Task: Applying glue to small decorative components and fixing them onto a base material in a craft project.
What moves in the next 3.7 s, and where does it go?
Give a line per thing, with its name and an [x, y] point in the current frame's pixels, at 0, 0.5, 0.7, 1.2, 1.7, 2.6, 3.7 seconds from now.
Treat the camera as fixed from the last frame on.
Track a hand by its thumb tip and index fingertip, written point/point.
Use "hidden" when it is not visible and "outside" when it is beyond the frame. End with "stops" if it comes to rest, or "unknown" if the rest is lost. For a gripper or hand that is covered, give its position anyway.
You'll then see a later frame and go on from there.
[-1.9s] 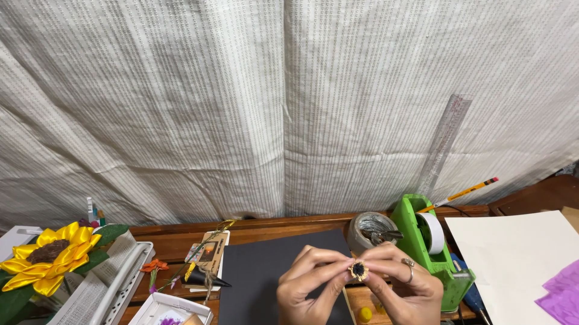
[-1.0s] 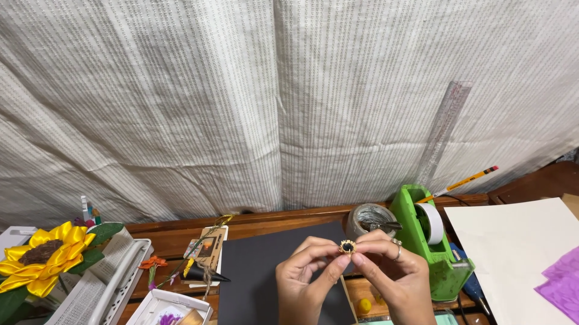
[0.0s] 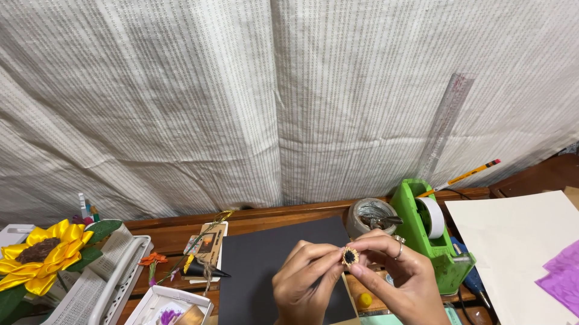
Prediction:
small yellow paper sunflower with black center: [349, 256] [350, 254] [351, 255] [352, 255] [347, 254] [347, 249] [346, 243]
right hand: [353, 268]/[348, 250] [359, 262]/[355, 259] [358, 263]/[357, 259] [361, 257]/[357, 255] [358, 253]/[354, 252] [357, 250]/[353, 249] [357, 248]/[352, 235]

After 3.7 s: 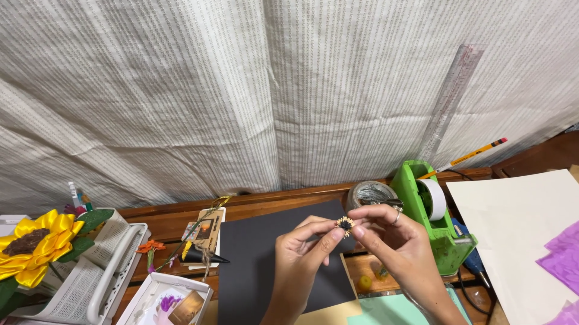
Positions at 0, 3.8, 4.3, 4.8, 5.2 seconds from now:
small yellow paper sunflower with black center: [345, 226] [389, 218] [385, 221] [361, 235] [355, 238]
right hand: [355, 231]/[350, 218] [386, 226]/[389, 211] [380, 228]/[385, 214] [357, 239]/[359, 226] [350, 245]/[351, 229]

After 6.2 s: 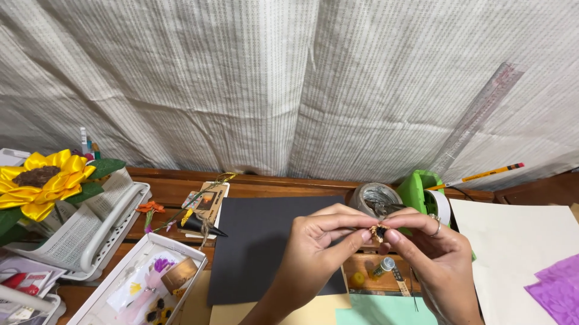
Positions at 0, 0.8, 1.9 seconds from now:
left hand: [370, 236]/[379, 223] [368, 231]/[377, 220] [365, 226]/[370, 216]
right hand: [389, 236]/[383, 227] [383, 234]/[379, 224] [380, 227]/[374, 221]

